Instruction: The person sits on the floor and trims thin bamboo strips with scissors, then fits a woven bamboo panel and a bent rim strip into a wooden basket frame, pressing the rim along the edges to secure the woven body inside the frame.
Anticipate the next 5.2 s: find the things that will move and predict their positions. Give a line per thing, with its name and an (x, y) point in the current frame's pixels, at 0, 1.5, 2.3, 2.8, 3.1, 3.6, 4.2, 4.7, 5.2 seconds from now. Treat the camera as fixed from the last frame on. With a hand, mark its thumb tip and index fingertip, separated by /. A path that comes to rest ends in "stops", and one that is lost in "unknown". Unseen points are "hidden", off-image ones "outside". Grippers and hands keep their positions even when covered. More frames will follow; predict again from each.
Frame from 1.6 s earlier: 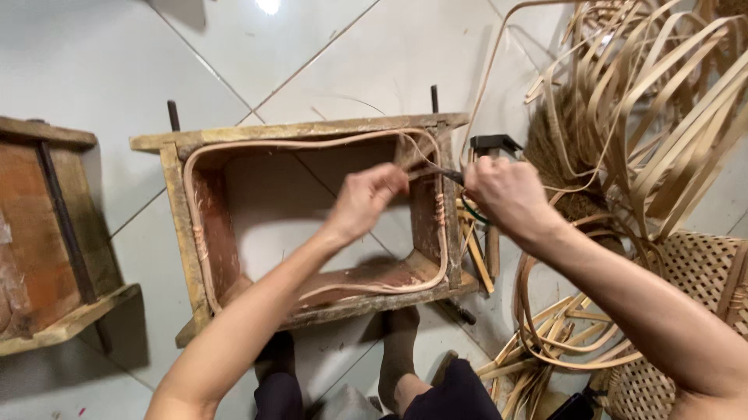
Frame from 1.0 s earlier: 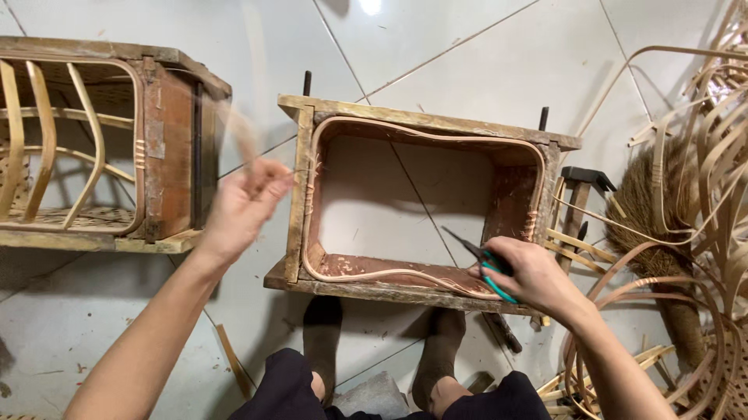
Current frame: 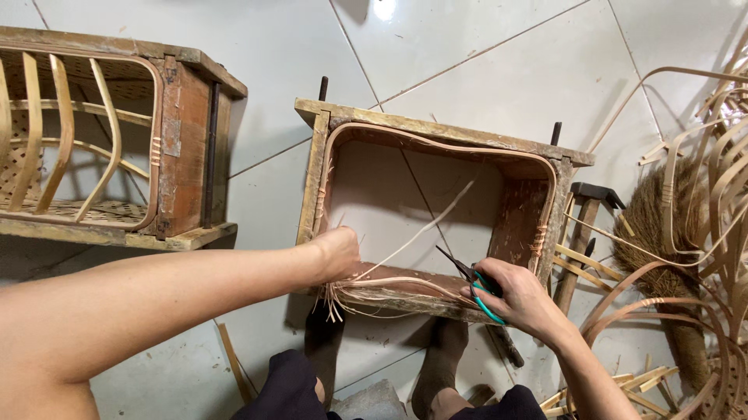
green-handled scissors: (476, 281) (426, 294) (414, 292) (349, 282) (343, 273) (343, 264) (374, 389) (372, 387) (372, 382)
bunch of thin bamboo shavings: (337, 292) (380, 222) (387, 215) (422, 211) (428, 218) (423, 214) (470, 239) (461, 294) (460, 310)
left hand: (336, 267)/(335, 265) (362, 238)/(360, 231) (367, 225)/(368, 223) (395, 232)/(390, 228) (402, 234)/(398, 232) (396, 229)/(394, 226) (446, 256)/(459, 250) (439, 311)/(442, 297) (433, 298)/(438, 293)
right hand: (467, 292)/(481, 280) (414, 305)/(440, 278) (405, 300)/(423, 280) (343, 261)/(330, 300) (342, 244)/(321, 280) (332, 241)/(323, 269) (360, 406)/(365, 410) (362, 406)/(364, 405) (364, 403)/(364, 396)

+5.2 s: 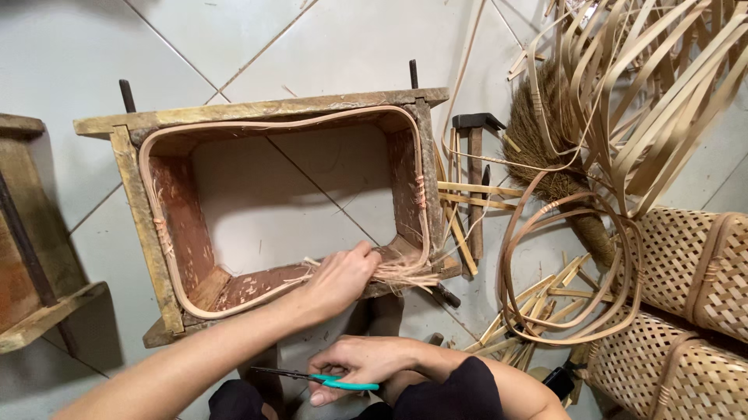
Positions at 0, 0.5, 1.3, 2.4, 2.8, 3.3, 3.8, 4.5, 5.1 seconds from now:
green-handled scissors: (323, 379) (469, 300) (450, 269) (387, 286) (389, 282) (399, 289) (403, 288) (397, 296) (391, 273)
bunch of thin bamboo shavings: (395, 273) (363, 231) (346, 227) (356, 209) (286, 143) (327, 270) (338, 262) (362, 241) (324, 165)
left hand: (366, 271)/(370, 264) (369, 249)/(372, 245) (363, 245)/(359, 250) (367, 235)/(364, 235) (278, 171)/(274, 171) (298, 277)/(304, 272) (302, 256)/(312, 255) (337, 240)/(349, 234) (303, 189)/(314, 180)
right hand: (317, 405)/(322, 394) (450, 301)/(457, 303) (446, 248)/(437, 283) (372, 302)/(395, 274) (374, 295)/(389, 273) (382, 301)/(384, 270) (388, 296)/(402, 272) (377, 304)/(394, 267) (374, 284)/(388, 272)

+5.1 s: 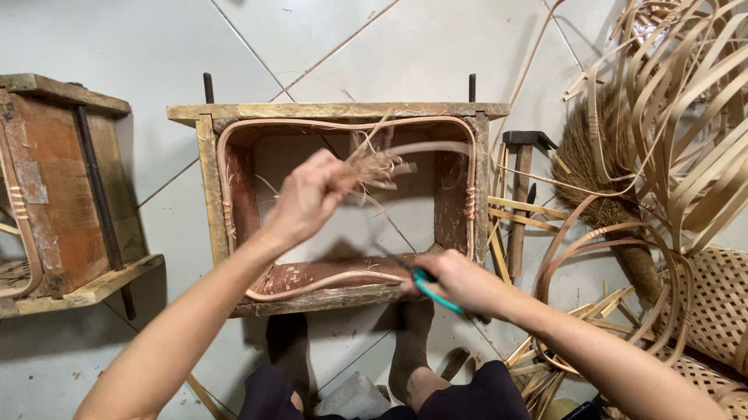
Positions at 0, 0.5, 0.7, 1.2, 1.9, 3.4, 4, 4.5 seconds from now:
green-handled scissors: (423, 281) (397, 215) (395, 207) (364, 219) (534, 209) (490, 289) stops
bunch of thin bamboo shavings: (369, 168) (382, 188) (382, 185) (340, 241) hidden hidden hidden hidden
left hand: (347, 189)/(358, 181) (363, 221)/(368, 198) (361, 219)/(364, 193) (324, 232)/(317, 183) (346, 312)/(351, 262) (372, 302)/(371, 267) (377, 285)/(376, 277) (378, 304)/(372, 284)
right hand: (405, 289)/(419, 280) (364, 226)/(380, 191) (365, 214)/(383, 187) (367, 237)/(359, 229) (525, 201)/(539, 187) (388, 162)/(387, 122) (350, 121)/(356, 90) (385, 165)/(379, 146)

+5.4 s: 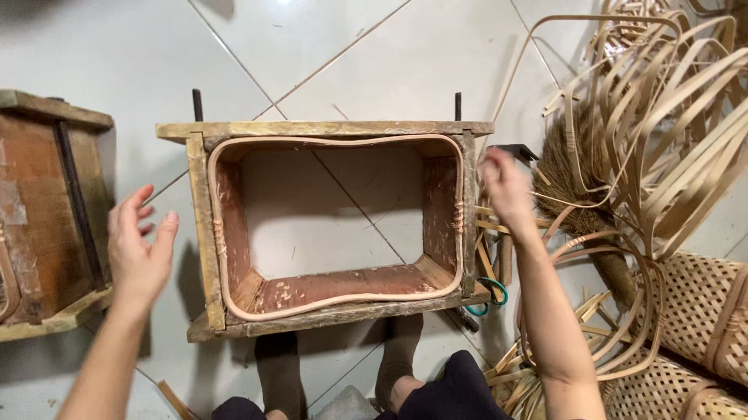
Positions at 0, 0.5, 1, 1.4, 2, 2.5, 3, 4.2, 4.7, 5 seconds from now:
rectangular wooden basket frame: (337, 226) (326, 221) (286, 192) (296, 214) (328, 244) stops
bent bamboo rim hoop: (587, 301) (587, 301) (587, 301) (587, 301) (621, 327) (525, 338) (346, 229) (328, 207) (221, 399) (259, 386)
left hand: (173, 215)/(148, 188) (176, 242)/(167, 213) (133, 248)/(124, 230) (145, 243)/(139, 230) (138, 186)/(132, 176) (337, 261)/(352, 243) (289, 268)/(282, 259) (292, 312)/(273, 285) (207, 248)/(196, 214) (228, 261)/(213, 219)
right hand: (485, 161)/(484, 148) (485, 207)/(488, 193) (449, 225)/(456, 211) (429, 236)/(431, 228) (537, 307)/(548, 304) (527, 342)/(544, 333) (471, 226)/(488, 203) (466, 203)/(488, 167) (444, 226)/(451, 200) (442, 219)/(445, 196)

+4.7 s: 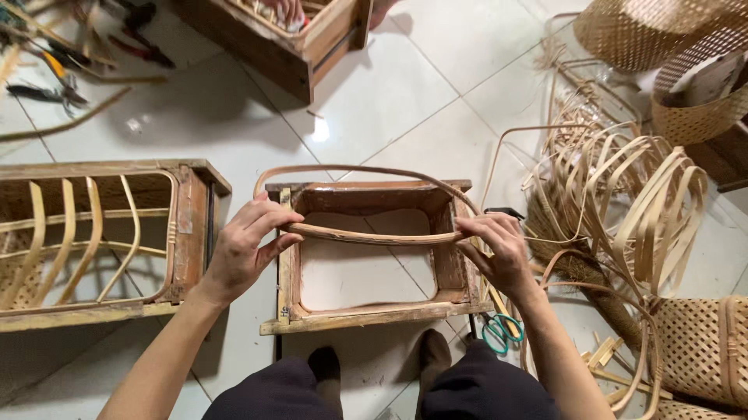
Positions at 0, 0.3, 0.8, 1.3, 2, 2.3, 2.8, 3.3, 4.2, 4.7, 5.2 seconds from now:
bent bamboo rim hoop: (368, 205) (371, 218) (241, 240) (314, 257) (346, 260) (336, 247) (339, 229) (406, 203) (381, 230) (377, 240) (366, 244)
left hand: (301, 240)/(300, 215) (309, 256)/(307, 222) (222, 271)/(220, 251) (278, 280)/(278, 261) (320, 273)/(319, 249) (308, 269)/(310, 248) (339, 268)/(345, 245) (320, 288)/(319, 277) (327, 344)/(313, 315) (321, 345)/(306, 321) (317, 348)/(300, 323)
right hand: (456, 243)/(458, 222) (455, 242)/(454, 222) (422, 214)/(420, 188) (346, 242)/(325, 224) (346, 261)/(346, 239) (365, 262)/(357, 238) (373, 257)/(361, 235) (417, 293)/(405, 284) (406, 310)/(397, 300) (463, 278)/(481, 246) (462, 292)/(469, 257)

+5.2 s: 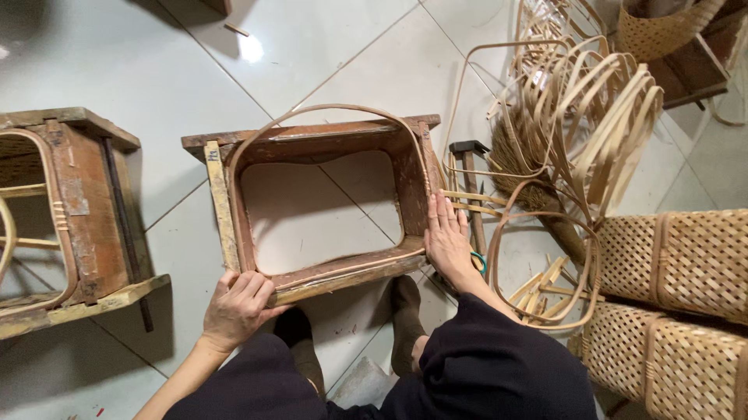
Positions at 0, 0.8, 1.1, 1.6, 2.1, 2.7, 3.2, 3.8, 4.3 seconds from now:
bent bamboo rim hoop: (327, 198) (326, 194) (332, 192) (332, 201) (342, 207) (349, 209) (351, 218) (345, 222) (326, 225)
left hand: (286, 309)/(264, 288) (291, 300)/(264, 279) (296, 290)/(270, 273) (300, 307)/(271, 287) (304, 314)/(279, 296) (251, 179)/(228, 188) (251, 184)/(226, 192) (247, 173)/(216, 172) (341, 180)/(329, 163)
right hand: (428, 231)/(435, 197) (426, 253)/(419, 241) (421, 252)/(425, 241) (431, 271)/(422, 250) (349, 133)/(329, 114) (358, 144)/(336, 136) (365, 173)/(340, 165) (351, 172)/(333, 159) (411, 160)/(420, 121)

